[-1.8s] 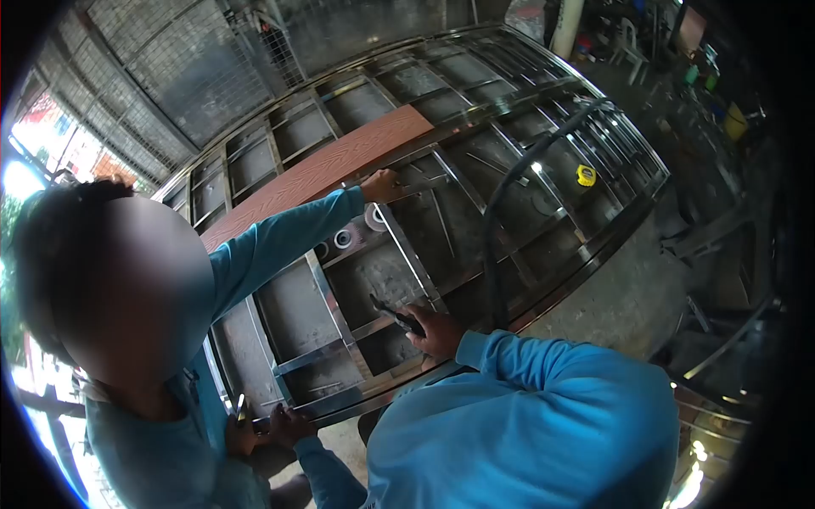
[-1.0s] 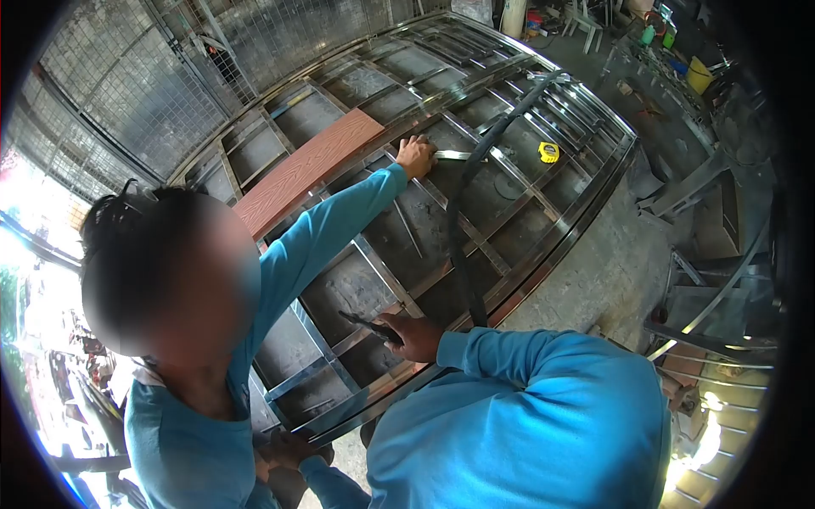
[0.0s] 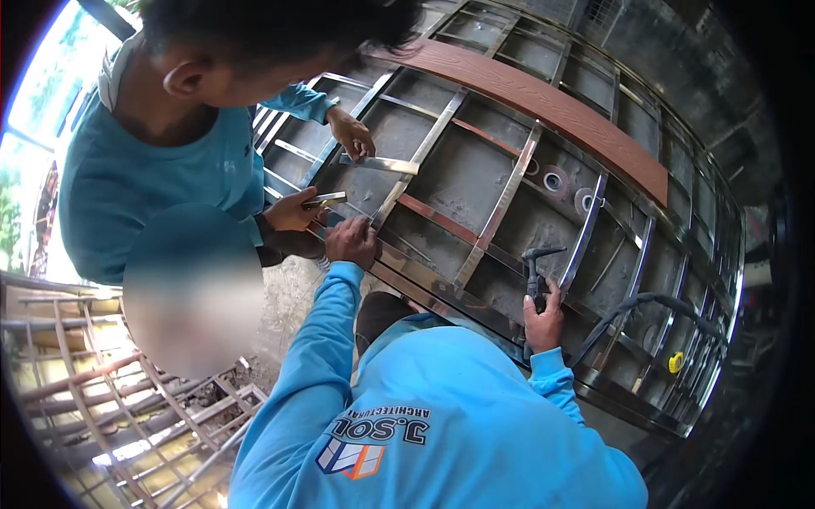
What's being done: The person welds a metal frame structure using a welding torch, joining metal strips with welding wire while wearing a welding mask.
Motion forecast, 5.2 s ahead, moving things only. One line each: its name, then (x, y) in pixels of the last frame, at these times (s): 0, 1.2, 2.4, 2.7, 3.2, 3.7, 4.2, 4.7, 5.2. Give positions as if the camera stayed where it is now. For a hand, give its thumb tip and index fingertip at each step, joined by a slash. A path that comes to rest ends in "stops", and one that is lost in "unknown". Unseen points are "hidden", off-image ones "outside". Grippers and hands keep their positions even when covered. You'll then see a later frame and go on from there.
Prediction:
thin welding filler wire: (360, 211) (359, 212) hidden hidden (407, 212) stops
left hand: (371, 228)/(366, 218) (372, 230)/(367, 223) (395, 233)/(394, 222) (393, 241)/(391, 233) (398, 234)/(393, 224) stops

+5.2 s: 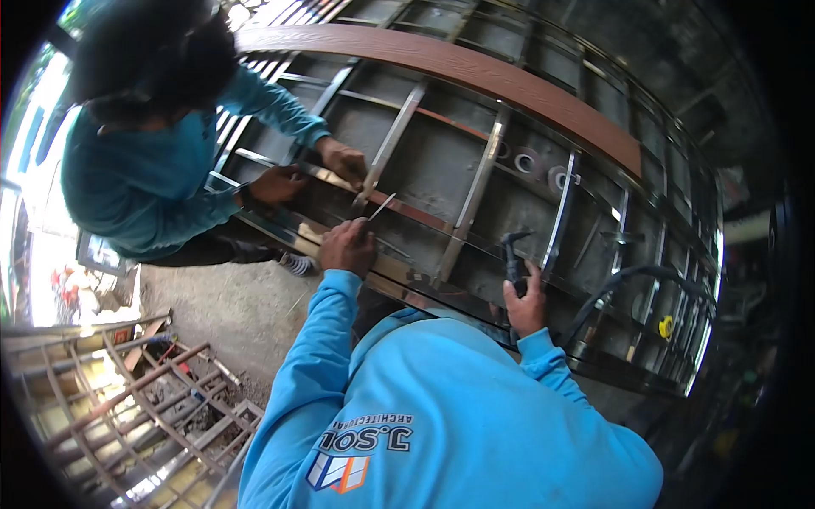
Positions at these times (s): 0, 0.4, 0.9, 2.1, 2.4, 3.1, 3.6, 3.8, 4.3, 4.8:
black TIG welding torch: (514, 265) (528, 246) (496, 253) stops
thin welding filler wire: (381, 207) (381, 208) (379, 209) (380, 208) (380, 208) (380, 208) (380, 209) (356, 214) (351, 209) (349, 208)
short stainless steel strip: (600, 201) (600, 201) (600, 201) (600, 201) (600, 201) (602, 198) (605, 158) (511, 136) (377, 202) (370, 206)
left hand: (370, 233)/(365, 222) (368, 233)/(365, 223) (369, 234)/(364, 226) (369, 233)/(363, 222) (370, 234)/(364, 222) (368, 234)/(362, 221) (369, 235)/(364, 224) (355, 227)/(349, 220) (348, 225)/(343, 222) (349, 226)/(343, 226)
right hand: (507, 284)/(527, 260) (516, 268)/(541, 240) (515, 231)/(529, 213) (529, 191)/(538, 184) (525, 186)/(536, 184) (564, 175)/(567, 170) (596, 171)/(601, 169) (523, 161)/(520, 145) (404, 226)/(403, 205) (398, 229)/(397, 206)

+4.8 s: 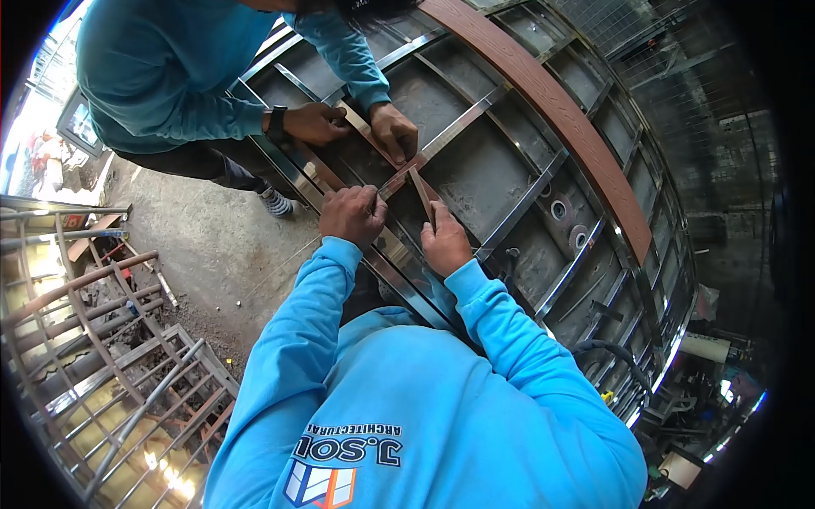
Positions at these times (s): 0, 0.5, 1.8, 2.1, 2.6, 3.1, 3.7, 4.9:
black TIG welding torch: (511, 267) (511, 267) (557, 255) (520, 232) (470, 189) (465, 191) (456, 194) (455, 190)
thin welding filler wire: (388, 183) (425, 180) (395, 184) (393, 184) (386, 182) (384, 182) (389, 180) (393, 181)
short stainless steel strip: (423, 196) (464, 188) (464, 150) stops
left hand: (380, 201)/(373, 199) (400, 199)/(405, 184) (367, 212)/(376, 184) (365, 212)/(375, 183) (363, 211)/(373, 180) (359, 212)/(371, 179) (361, 209)/(373, 180) (367, 210)/(378, 181)
right hand: (428, 225)/(436, 201) (460, 226)/(474, 199) (543, 278)/(562, 264) (514, 255)/(542, 228) (470, 227)/(502, 181) (463, 217)/(481, 183) (453, 220)/(470, 187) (454, 219)/(469, 184)

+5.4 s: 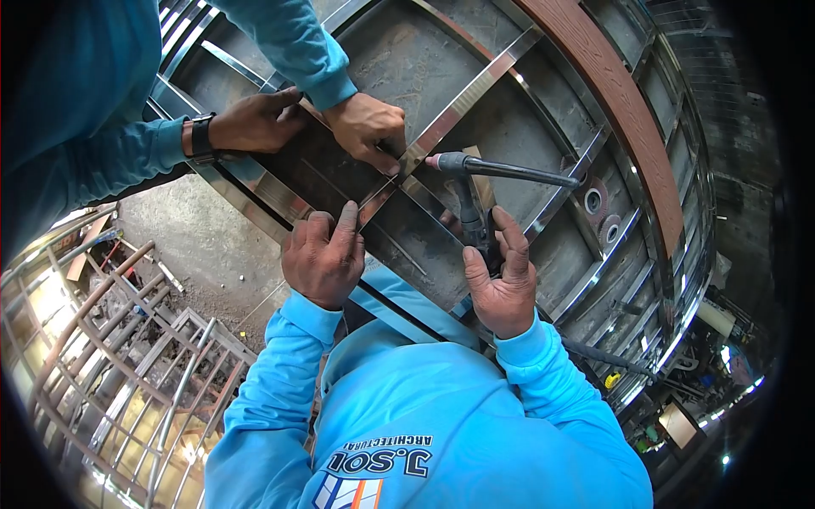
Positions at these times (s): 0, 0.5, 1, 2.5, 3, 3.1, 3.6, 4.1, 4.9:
black TIG welding torch: (471, 216) (466, 217) (466, 218) (446, 206) (439, 208) (438, 208) (438, 208) (441, 208) (482, 225)
right hand: (467, 258)/(491, 213) (464, 259)/(488, 213) (464, 259)/(489, 213) (446, 239)/(462, 194) (441, 238)/(450, 195) (441, 238)/(449, 196) (441, 238)/(449, 196) (442, 240)/(454, 196) (476, 261)/(505, 219)

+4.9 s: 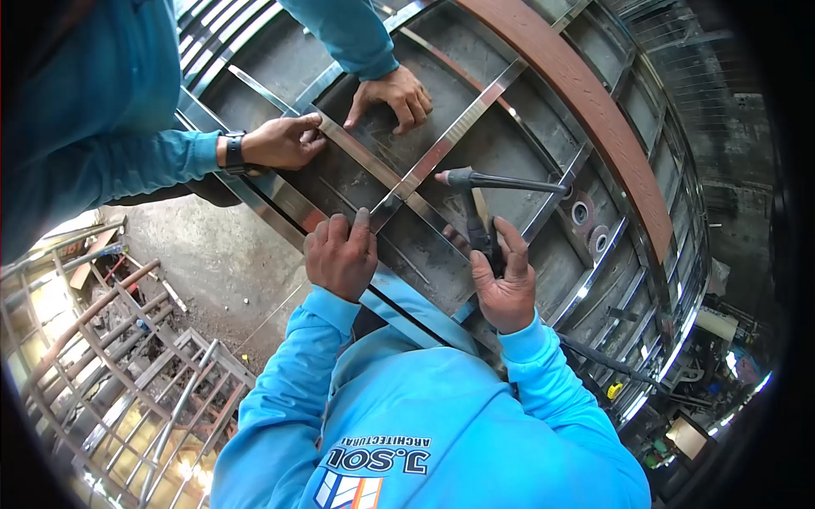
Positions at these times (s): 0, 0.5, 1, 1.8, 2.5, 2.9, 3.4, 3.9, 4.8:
black TIG welding torch: (476, 229) (521, 306) (474, 389) (212, 439) (435, 167) (484, 123) (472, 123) (463, 129) (350, 140)
thin welding filler wire: (382, 207) (381, 206) (319, 285) (244, 327) (277, 212) (318, 119) hidden hidden (287, 157)
left hand: (365, 235)/(364, 212) (372, 233)/(365, 218) (319, 312)/(320, 299) (242, 349)/(240, 339) (282, 254)/(281, 236) (339, 163)/(325, 147) (345, 146)/(325, 131) (344, 163)/(330, 149) (274, 201)/(276, 175)
right hand: (473, 261)/(496, 222) (512, 335)/(548, 306) (468, 407)/(501, 376) (255, 458)/(206, 433) (445, 202)/(458, 141) (485, 146)/(506, 106) (474, 145)/(495, 108) (464, 150)/(484, 107) (350, 166)/(358, 117)

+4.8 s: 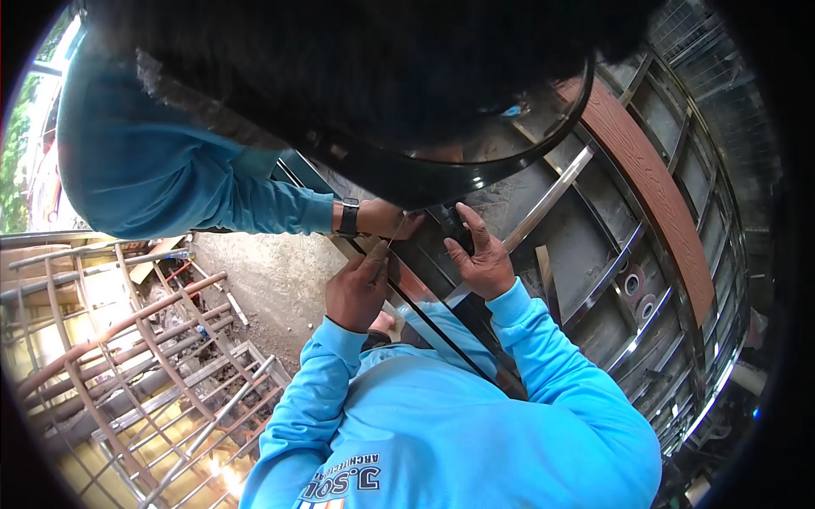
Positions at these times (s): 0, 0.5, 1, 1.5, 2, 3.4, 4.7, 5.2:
black TIG welding torch: (452, 223) (437, 211) stops
thin welding filler wire: (396, 230) (406, 244) (406, 243) (409, 244) (408, 245) (407, 245) (391, 180) (391, 186)
left hand: (383, 267)/(386, 245) (392, 277)/(393, 257) (392, 278)/(395, 258) (394, 278)/(396, 257) (393, 277)/(396, 257) (394, 276)/(394, 258) (363, 219)/(364, 206) (367, 207)/(366, 204)
right hand: (450, 244)/(461, 204) (442, 235)/(445, 200) (442, 235)/(442, 200) (442, 235)/(445, 199) (442, 236)/(442, 203) (442, 234)/(446, 199) stops

